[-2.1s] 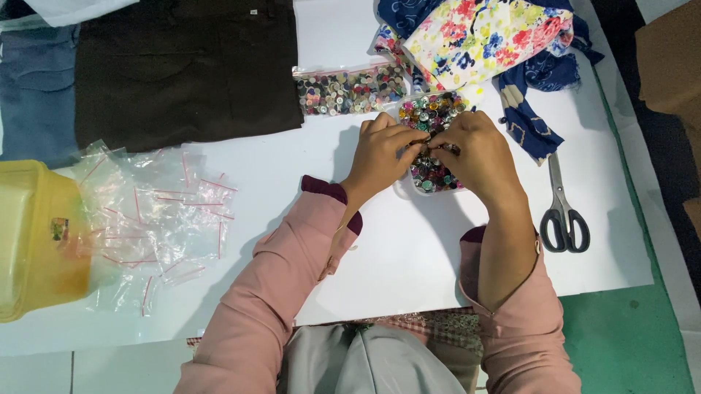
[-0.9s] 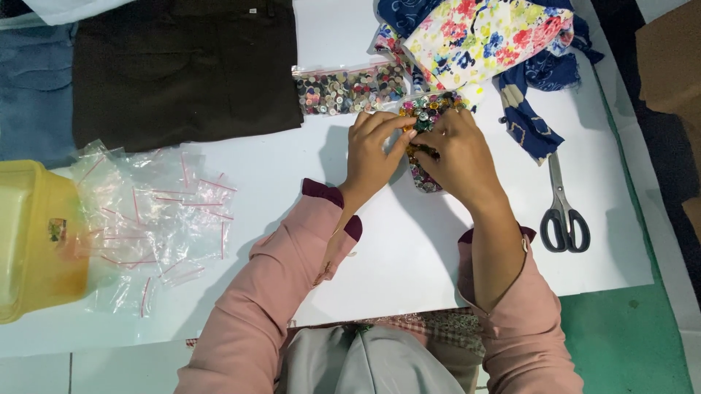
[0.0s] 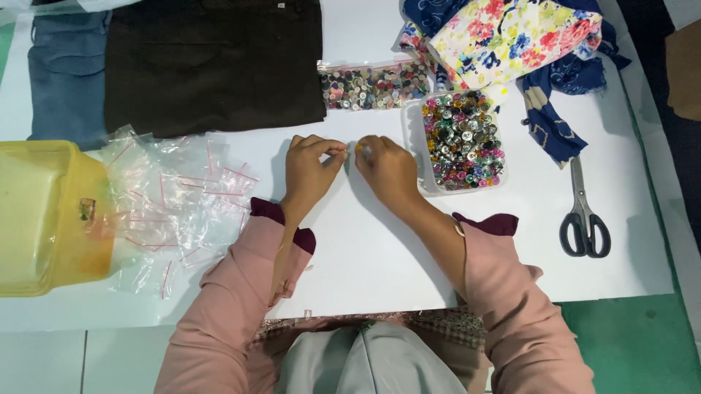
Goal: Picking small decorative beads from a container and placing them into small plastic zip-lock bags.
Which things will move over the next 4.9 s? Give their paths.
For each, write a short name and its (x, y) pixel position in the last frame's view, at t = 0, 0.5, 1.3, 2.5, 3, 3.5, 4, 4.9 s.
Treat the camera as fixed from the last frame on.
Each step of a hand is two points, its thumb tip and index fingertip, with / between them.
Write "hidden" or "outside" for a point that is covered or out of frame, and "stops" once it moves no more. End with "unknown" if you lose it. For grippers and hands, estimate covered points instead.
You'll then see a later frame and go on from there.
orange bead: (395, 139) (356, 143) stops
orange bead: hidden hidden hidden (426, 146) (384, 169) (344, 166) (348, 157) (346, 159)
left hand: (342, 155)/(344, 149) (346, 156)/(348, 145) (432, 148)/(429, 140) (427, 153)/(431, 143) (383, 174)/(385, 164) (343, 170)/(342, 164) (347, 168)/(347, 154) (434, 137)/(435, 125)
right hand: (362, 153)/(364, 146) (362, 152)/(362, 139) (451, 155)/(447, 143) (439, 150)/(437, 142) (422, 139)/(420, 133) (364, 160)/(363, 155) (365, 156)/(362, 150) (466, 152)/(462, 143)

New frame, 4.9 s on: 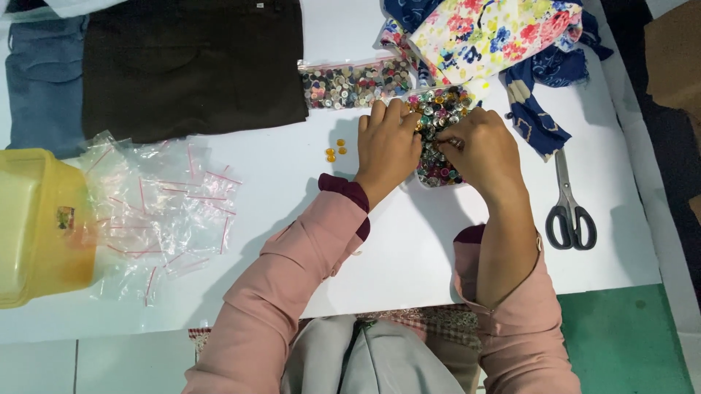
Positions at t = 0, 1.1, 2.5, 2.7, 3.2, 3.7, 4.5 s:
orange bead: hidden (409, 135) hidden hidden (331, 167) stops
left hand: (415, 134)/(415, 122) (409, 144)/(411, 131) (349, 178)/(348, 163) (384, 182)/(383, 169) (437, 169)/(439, 162) (445, 174)/(443, 161) (429, 178)/(420, 170)
right hand: (447, 148)/(443, 139) (437, 145)/(440, 139) (375, 153)/(370, 144) (438, 148)/(435, 134) (480, 178)/(478, 184) (476, 183)/(479, 174) (474, 171)/(482, 162)

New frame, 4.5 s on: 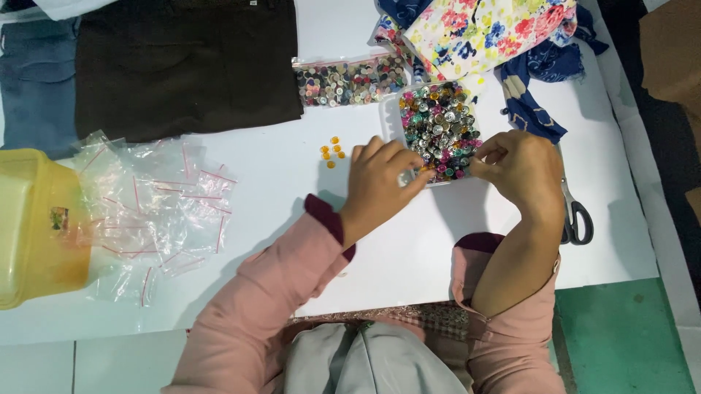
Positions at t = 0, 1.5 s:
left hand: (428, 173)/(418, 165) (301, 205)/(296, 195)
right hand: (473, 167)/(480, 157) (313, 177)/(309, 173)

